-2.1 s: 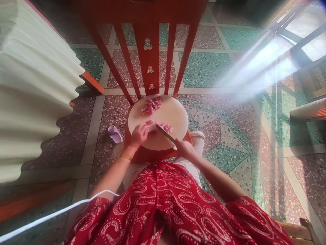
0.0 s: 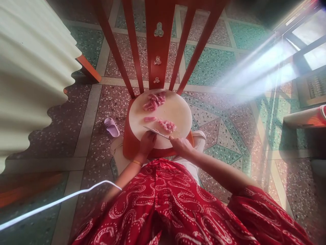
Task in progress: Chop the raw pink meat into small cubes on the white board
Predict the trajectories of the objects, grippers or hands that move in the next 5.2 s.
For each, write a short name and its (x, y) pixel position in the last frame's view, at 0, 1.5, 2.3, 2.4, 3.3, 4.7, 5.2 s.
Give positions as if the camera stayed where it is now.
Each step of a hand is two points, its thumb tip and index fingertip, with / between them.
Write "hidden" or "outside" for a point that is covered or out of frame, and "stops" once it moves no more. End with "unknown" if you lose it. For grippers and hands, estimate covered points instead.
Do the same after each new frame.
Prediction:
kitchen knife: (158, 133) (147, 127) (157, 132) (158, 133) (155, 128) (157, 127) (147, 127)
right hand: (172, 142)/(169, 140) (165, 137)/(161, 134) (173, 143)/(170, 139) (172, 143)/(170, 141) (167, 136)/(162, 129) (172, 138)/(167, 131) (161, 135)/(156, 129)

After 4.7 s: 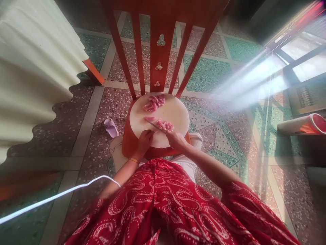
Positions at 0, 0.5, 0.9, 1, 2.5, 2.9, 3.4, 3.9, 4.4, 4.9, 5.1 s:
kitchen knife: (157, 127) (147, 126) (159, 127) (157, 130) (143, 125) (157, 128) (154, 131) (160, 126) (155, 127) (145, 125) (149, 128)
right hand: (171, 137)/(166, 131) (160, 134)/(156, 129) (172, 139)/(169, 135) (171, 140)/(168, 136) (157, 135)/(155, 132) (172, 138)/(168, 133) (165, 141)/(163, 136) (170, 136)/(167, 133) (167, 138)/(165, 134) (159, 135)/(155, 129) (163, 137)/(159, 131)

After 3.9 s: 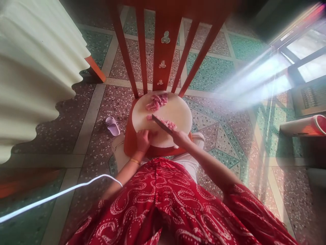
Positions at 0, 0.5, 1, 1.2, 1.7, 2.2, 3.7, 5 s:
kitchen knife: (162, 125) (157, 127) (147, 124) (151, 127) (163, 125) (150, 127) (164, 125) (158, 125)
right hand: (173, 136)/(170, 132) (169, 138)/(167, 134) (162, 135)/(158, 128) (166, 137)/(161, 130) (175, 136)/(173, 133) (164, 137)/(160, 132) (176, 138)/(174, 135) (170, 136)/(167, 131)

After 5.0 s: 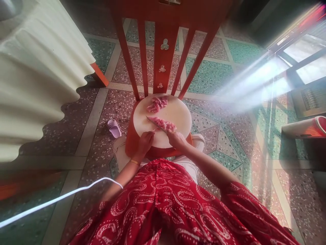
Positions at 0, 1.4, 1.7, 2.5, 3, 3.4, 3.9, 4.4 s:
kitchen knife: (158, 125) (147, 130) (163, 127) (151, 131) (156, 132) (144, 129) (157, 130) (143, 127)
right hand: (170, 137)/(166, 132) (160, 137)/(158, 136) (175, 140)/(172, 136) (164, 139)/(161, 136) (167, 142)/(167, 141) (157, 136)/(154, 134) (170, 140)/(168, 138) (156, 135)/(153, 133)

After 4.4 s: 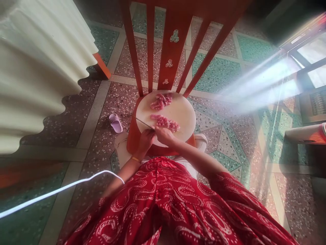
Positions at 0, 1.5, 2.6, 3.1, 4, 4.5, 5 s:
kitchen knife: (147, 125) (172, 124) (151, 123) (167, 123) (156, 127) (159, 129) (162, 132)
strip of raw pink meat: (155, 117) (158, 114) (157, 130) stops
left hand: (154, 134)/(157, 132) (154, 117)/(158, 113) (160, 133)/(162, 131) (160, 134)/(162, 131) (160, 133)/(161, 132) stops
right hand: (159, 134)/(156, 131) (178, 134)/(178, 134) (167, 134)/(164, 132) (177, 135)/(174, 131) (170, 139)/(167, 136) (172, 139)/(169, 134) (175, 144)/(173, 142)

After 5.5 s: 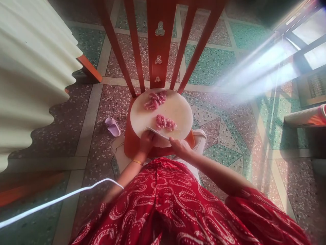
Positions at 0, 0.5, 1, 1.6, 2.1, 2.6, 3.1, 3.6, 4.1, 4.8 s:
kitchen knife: (159, 134) (164, 128) (148, 128) (158, 133) (147, 128) (156, 133) (159, 130) (147, 130) (163, 121) (161, 129)
right hand: (171, 143)/(168, 141) (175, 140)/(172, 136) (161, 136)/(158, 135) (172, 143)/(171, 141) (162, 137)/(159, 134) (168, 143)/(167, 142) (170, 140)/(168, 137) (161, 139)/(158, 137) (176, 133)/(173, 131) (173, 139)/(172, 138)

